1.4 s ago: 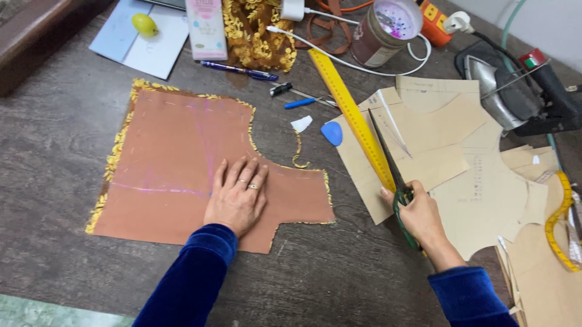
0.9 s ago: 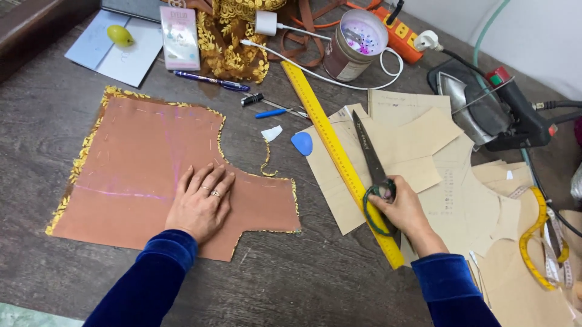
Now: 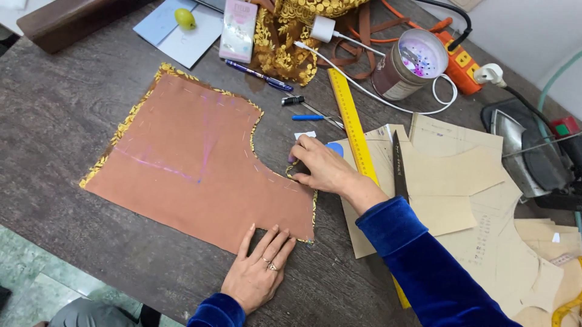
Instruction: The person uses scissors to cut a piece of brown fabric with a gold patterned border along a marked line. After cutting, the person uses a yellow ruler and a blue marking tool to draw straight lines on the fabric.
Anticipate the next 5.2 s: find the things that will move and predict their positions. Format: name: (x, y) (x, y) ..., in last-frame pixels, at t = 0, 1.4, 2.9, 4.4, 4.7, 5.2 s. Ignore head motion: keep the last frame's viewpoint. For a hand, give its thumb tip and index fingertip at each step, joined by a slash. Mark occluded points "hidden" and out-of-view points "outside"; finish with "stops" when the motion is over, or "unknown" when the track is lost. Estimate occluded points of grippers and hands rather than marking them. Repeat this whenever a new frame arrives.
thin gold fabric scrap: (290, 169) (283, 118) stops
left hand: (285, 265)/(294, 239) (281, 272)/(289, 246) (65, 167)/(63, 161) (73, 146)/(62, 158) stops
right hand: (296, 178)/(294, 162) (298, 160)/(299, 161) (335, 194)/(328, 209) (337, 191)/(334, 202) (345, 162)/(348, 164) (363, 186)/(380, 170)

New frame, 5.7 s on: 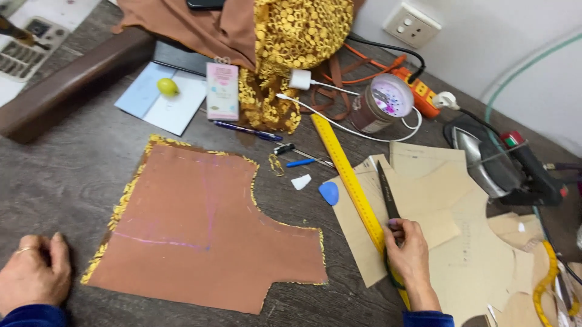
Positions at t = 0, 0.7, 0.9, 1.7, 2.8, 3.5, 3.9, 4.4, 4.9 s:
green-handled scissors: (393, 213) (400, 227) (399, 229) (382, 226) stops
long yellow ruler: (358, 200) (358, 200) (358, 200) (360, 200) (301, 211) (100, 320) outside (20, 225) (33, 233)
left hand: (59, 236)/(50, 252) (54, 235)/(47, 252) (58, 236)/(49, 253) (63, 238)/(47, 254) (65, 240)/(51, 256) (22, 311)/(27, 304) outside/(104, 319) outside outside
right hand: (387, 230)/(389, 224) (392, 234)/(406, 226) (391, 234)/(403, 228) (380, 229)/(393, 219) (347, 244)/(346, 258) (160, 288)/(174, 293) (116, 297)/(134, 294) (341, 195)/(343, 191) (329, 194)/(343, 189)

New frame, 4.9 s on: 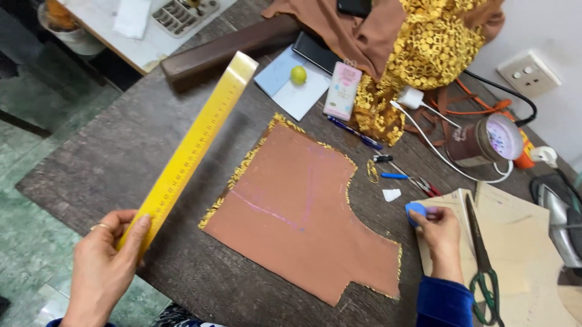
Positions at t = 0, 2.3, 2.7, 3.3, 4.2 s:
long yellow ruler: (180, 168) (149, 246) (173, 255) (94, 286) (69, 125)
blue tailor's chalk: (416, 213) (313, 229) (327, 242) (287, 247) (258, 250)
right hand: (411, 211)/(426, 210) (309, 231)/(313, 236) (323, 245)/(327, 250) (281, 250)/(285, 258) (255, 248)/(254, 246)

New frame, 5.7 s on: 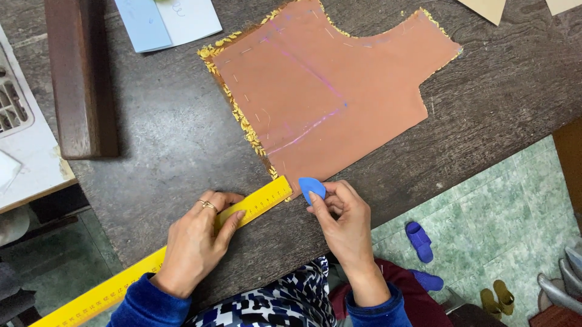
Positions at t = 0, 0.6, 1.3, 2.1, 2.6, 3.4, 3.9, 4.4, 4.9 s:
long yellow ruler: (150, 267) (150, 269) (150, 270) (147, 271) (147, 272) (146, 271) (146, 272) (146, 271) (168, 257)
blue tailor's chalk: (312, 190) (303, 191) (300, 191) (300, 194) (299, 202) (298, 204) (297, 206) (300, 211) (298, 201)
left hand: (239, 215)/(239, 204) (240, 215)/(238, 204) (241, 215)/(239, 206) (241, 215)/(238, 206) (241, 215)/(238, 206) (240, 215)/(238, 206) (240, 215)/(238, 206) (241, 214)/(238, 204) (242, 197)/(250, 184)
right hand: (312, 196)/(313, 195) (303, 196)/(306, 200) (299, 197)/(305, 204) (301, 200)/(308, 210) (298, 207)/(303, 216) (297, 208)/(302, 216) (297, 210)/(301, 218) (304, 217)/(310, 226) (299, 206)/(304, 215)

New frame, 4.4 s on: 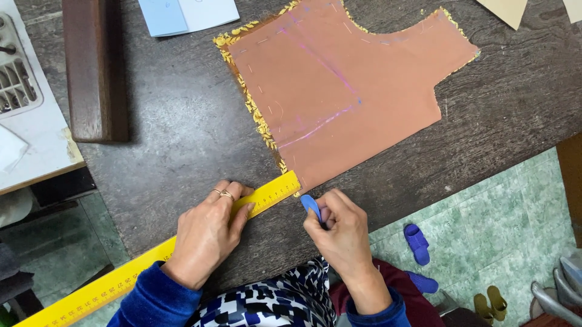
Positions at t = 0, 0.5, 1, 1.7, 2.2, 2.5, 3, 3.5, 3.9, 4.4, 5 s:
long yellow ruler: (155, 258) (179, 245) (217, 225) (215, 229) (162, 227) (136, 236) (140, 243) (141, 241) (145, 239) stops
blue tailor's chalk: (310, 206) (309, 196) (307, 196) (309, 206) (346, 187) (343, 182) (335, 179) (320, 176) (314, 174) (314, 173) (307, 167)
left hand: (250, 206)/(247, 196) (254, 188)/(262, 176) (290, 188)/(290, 158) (290, 187)/(290, 158) (256, 169)/(260, 151) (233, 177)/(234, 155) (242, 190)/(245, 169) (245, 190)/(248, 171) (246, 191)/(252, 170) stops
right hand: (313, 212)/(320, 221) (309, 201)/(314, 210) (308, 201)/(312, 209) (311, 211)/(316, 219) (346, 190)/(349, 198) (343, 185)/(345, 191) (334, 183)/(337, 188) (320, 179)/(325, 188) (317, 178)/(321, 182) (317, 179)/(322, 183) (312, 174)/(315, 177)

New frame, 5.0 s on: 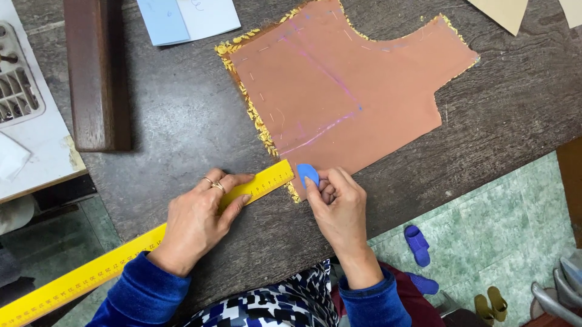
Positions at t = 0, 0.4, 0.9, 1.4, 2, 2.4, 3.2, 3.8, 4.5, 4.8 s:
long yellow ruler: (145, 247) (147, 248) (145, 250) (143, 251) (144, 251) (132, 238) (134, 231) stops
blue tailor's chalk: (307, 174) (302, 173) (303, 175) (300, 189) (305, 199) (325, 171) (307, 152) (296, 152) (290, 152) (291, 155)
left hand: (247, 198)/(253, 180) (247, 200)/(251, 184) (247, 200)/(246, 188) (247, 200)/(245, 188) (246, 201)/(246, 187) (233, 185)/(238, 165) (237, 182)/(242, 163) (236, 181)/(241, 165) (235, 182)/(241, 167) (236, 183)/(240, 170)
right hand: (312, 181)/(315, 185) (306, 177)/(309, 179) (308, 181)/(309, 182) (302, 194)/(307, 200) (310, 203)/(309, 203) (331, 175)/(331, 173) (312, 159)/(312, 157) (303, 158)/(304, 158) (294, 156)/(296, 158) (297, 162)/(299, 163)

